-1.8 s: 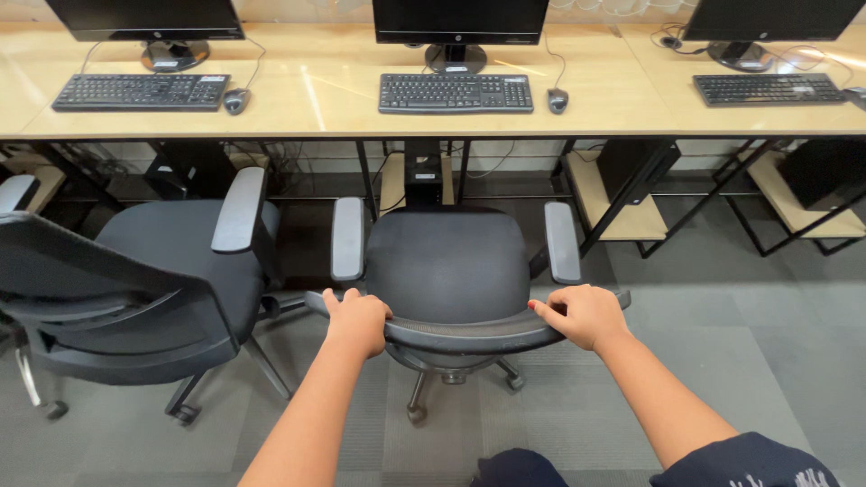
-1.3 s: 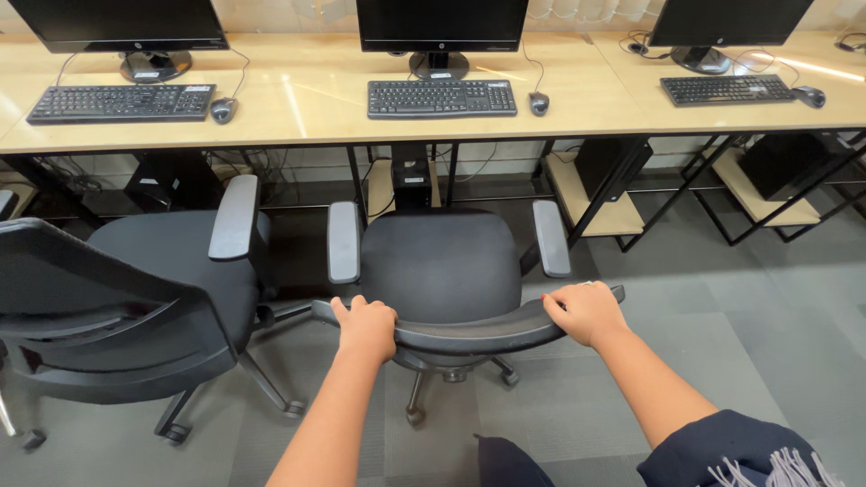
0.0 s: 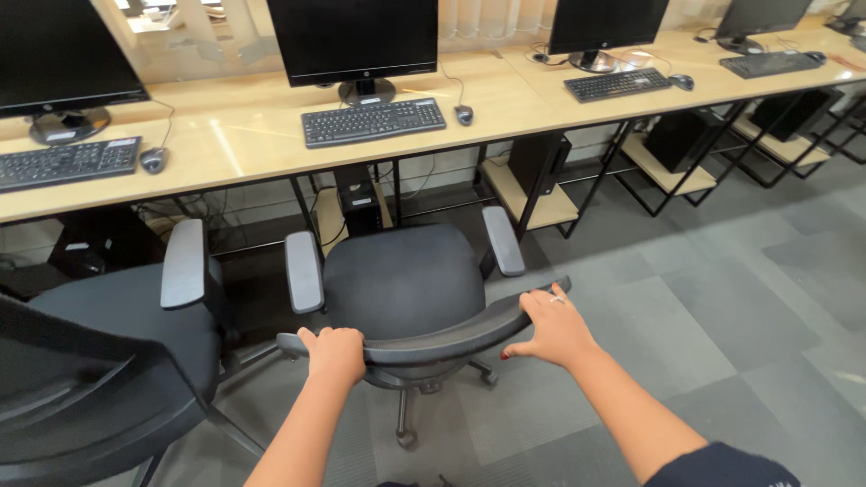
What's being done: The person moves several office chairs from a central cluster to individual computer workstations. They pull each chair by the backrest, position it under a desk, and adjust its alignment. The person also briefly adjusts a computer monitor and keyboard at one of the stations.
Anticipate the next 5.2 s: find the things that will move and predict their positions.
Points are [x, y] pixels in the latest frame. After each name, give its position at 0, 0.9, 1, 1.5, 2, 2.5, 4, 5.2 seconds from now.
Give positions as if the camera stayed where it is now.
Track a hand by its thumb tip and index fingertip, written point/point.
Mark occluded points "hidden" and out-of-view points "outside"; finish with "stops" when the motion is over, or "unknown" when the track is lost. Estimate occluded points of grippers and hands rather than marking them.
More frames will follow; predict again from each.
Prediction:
black mesh office chair with grey armrests: [410, 308] [473, 319] [475, 318] [468, 314] [476, 291] [476, 280] [485, 293] [469, 262]
left hand: [348, 360]/[356, 355] [390, 383]/[406, 364] [389, 377]/[405, 358] [390, 361]/[405, 345] [419, 335]/[426, 325] [429, 329]/[428, 322] [515, 335]/[508, 309] [328, 221]/[320, 214]
right hand: [503, 358]/[531, 317] [554, 340]/[597, 352] [553, 337]/[595, 351] [554, 311]/[588, 328] [571, 282]/[596, 298] [552, 284]/[557, 288] [586, 294]/[592, 291] [577, 266]/[592, 263]

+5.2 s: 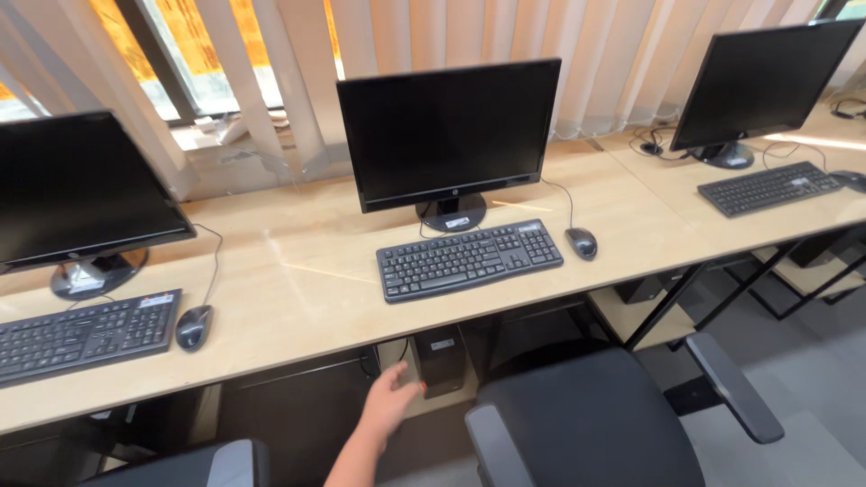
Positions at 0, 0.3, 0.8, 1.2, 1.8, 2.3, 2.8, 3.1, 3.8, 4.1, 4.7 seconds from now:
black computer monitor: [451, 135] [451, 135] [451, 135] [414, 144] [413, 142] [388, 147] [388, 144] [395, 146] [406, 144] [400, 150] [417, 146]
black keyboard: [468, 258] [468, 258] [468, 258] [448, 266] [457, 262] [459, 259] [465, 256] [467, 256] stops
left hand: [423, 385]/[406, 364] [375, 308]/[370, 309] [307, 204]/[315, 221] [320, 168]/[334, 176] [326, 170]/[340, 172] [312, 173]/[324, 180] [306, 175]/[315, 178] [314, 179]/[325, 181] [326, 174]/[338, 179] [323, 179]/[335, 187] [339, 175]/[351, 182]
right hand: [771, 466]/[785, 455] [609, 378]/[609, 361] [472, 328]/[481, 303] [374, 319]/[400, 286] [375, 328]/[406, 282] [386, 328]/[410, 280] [397, 329]/[419, 281] [402, 329]/[422, 282] [404, 327]/[426, 282] stops

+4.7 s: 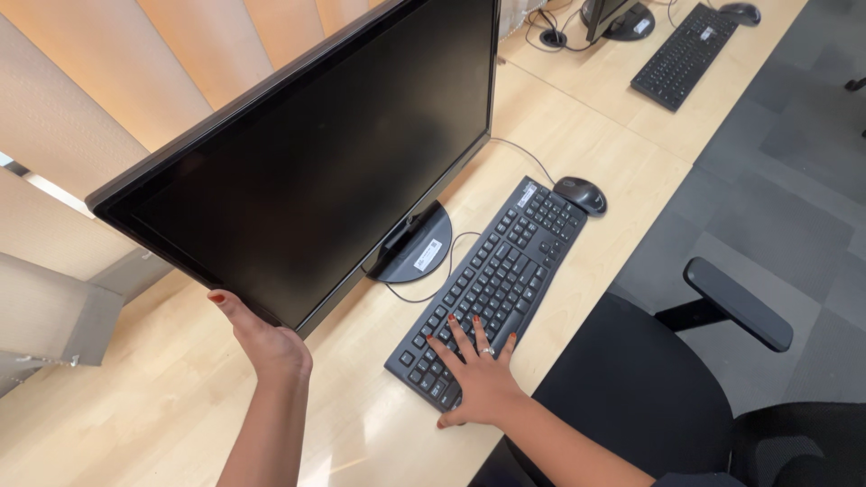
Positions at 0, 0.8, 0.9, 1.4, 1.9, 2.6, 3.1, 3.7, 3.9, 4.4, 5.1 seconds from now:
black computer monitor: [325, 169] [335, 157] [338, 153] [350, 152] [363, 150] [362, 129] [340, 138] [333, 142] [326, 144] [328, 159] [312, 168]
black keyboard: [489, 292] [495, 293] [495, 294] [490, 294] [476, 283] [476, 283] [476, 283] [478, 280] [476, 281] [478, 299] [488, 425]
left hand: [213, 300]/[226, 270] [225, 281]/[257, 262] [222, 272]/[255, 256] [229, 273]/[262, 250] [280, 287]/[303, 283] [294, 284]/[317, 273] [257, 283]/[289, 294] [249, 290]/[285, 296] [246, 294]/[278, 299] [245, 298]/[277, 300] [336, 370]/[346, 368]
right hand: [445, 431]/[431, 340] [456, 426]/[441, 336] [456, 427]/[441, 337] [430, 372]/[431, 289] [223, 212]/[238, 90] [226, 190]/[246, 82] [379, 359]/[394, 283] [413, 396]/[421, 350] [411, 396]/[419, 349] [425, 420]/[422, 352] outside/[594, 415]

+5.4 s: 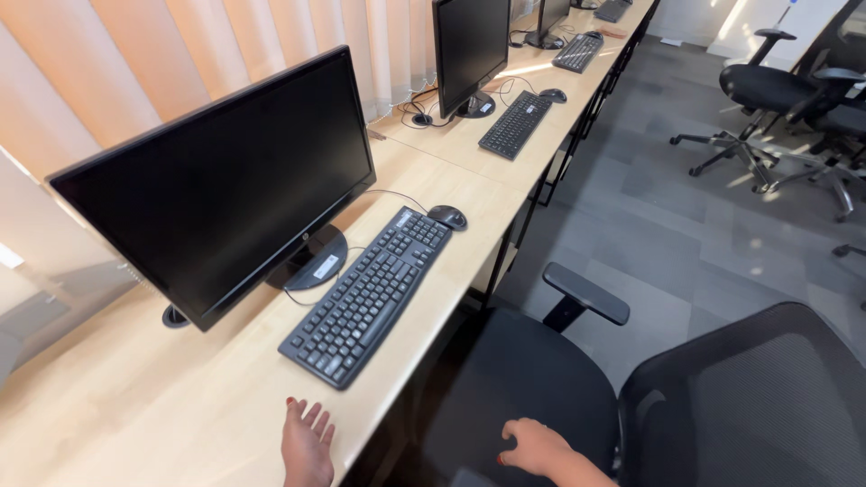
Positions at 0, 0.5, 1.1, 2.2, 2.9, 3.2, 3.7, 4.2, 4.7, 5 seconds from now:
black mesh office chair with grey armrests: [602, 406] [602, 406] [574, 430] [531, 419] [556, 420] [549, 423] [547, 444] [567, 436] [616, 466] [613, 449]
left hand: [289, 403]/[304, 403] [362, 436]/[382, 437] [356, 458]/[383, 457] outside outside outside outside outside outside outside/[744, 448]
right hand: [503, 461]/[507, 435] [578, 405]/[589, 385] outside/[846, 467] outside outside/[813, 479] outside/[806, 480] outside [744, 486]/[778, 443] outside/[795, 455] outside/[840, 454]

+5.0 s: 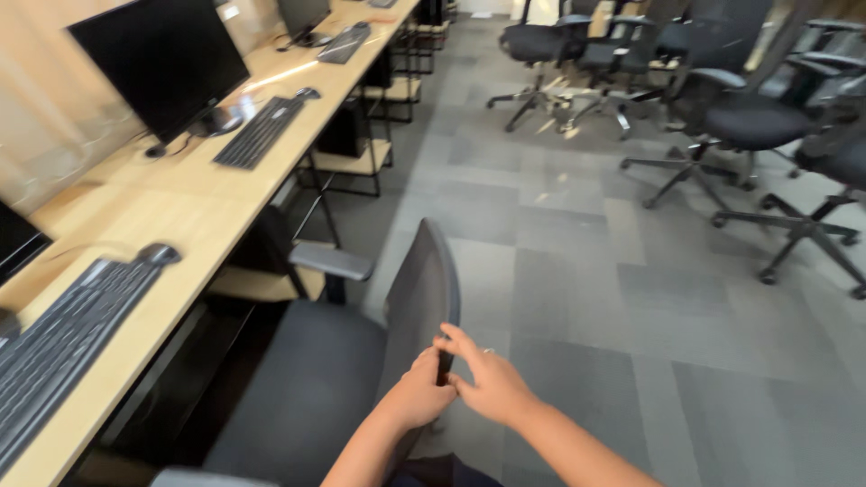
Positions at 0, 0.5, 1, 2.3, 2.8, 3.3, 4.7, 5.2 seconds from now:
black mesh office chair with grey armrests: [352, 379] [369, 338] stops
black mesh office chair with dark armrests: [832, 156] [832, 156] [832, 156] [832, 156] [832, 156] [856, 129] outside outside
left hand: [452, 385]/[435, 344] [493, 306]/[473, 272] [623, 298]/[606, 266] [806, 203]/[797, 187] [838, 113]/[843, 91] [837, 83]/[813, 67] [858, 87]/outside [848, 92]/[862, 79]
right hand: [451, 376]/[446, 324] [538, 328]/[541, 304] [621, 307]/[622, 283] [802, 227]/[799, 226] [832, 202]/[836, 193] outside outside outside

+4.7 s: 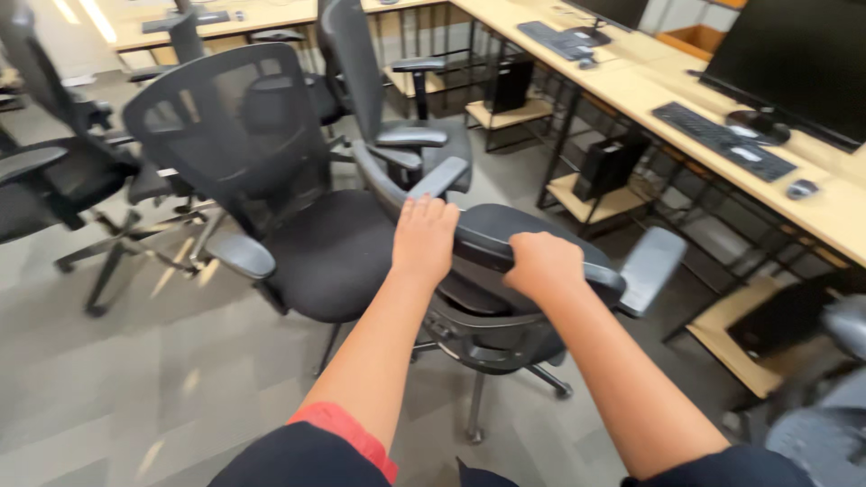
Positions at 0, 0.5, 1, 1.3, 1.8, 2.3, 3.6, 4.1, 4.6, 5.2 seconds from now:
black mesh office chair with dark armrests: [498, 271] [478, 261] [473, 333] [478, 418] outside outside hidden hidden hidden hidden
left hand: [446, 229]/[453, 212] [437, 237]/[445, 214] [407, 299]/[418, 272] [385, 361]/[388, 337] [373, 479]/[375, 462] outside unknown
right hand: [511, 281]/[519, 258] [505, 273]/[517, 252] [485, 344]/[507, 321] [470, 419]/[489, 395] outside outside outside outside outside outside

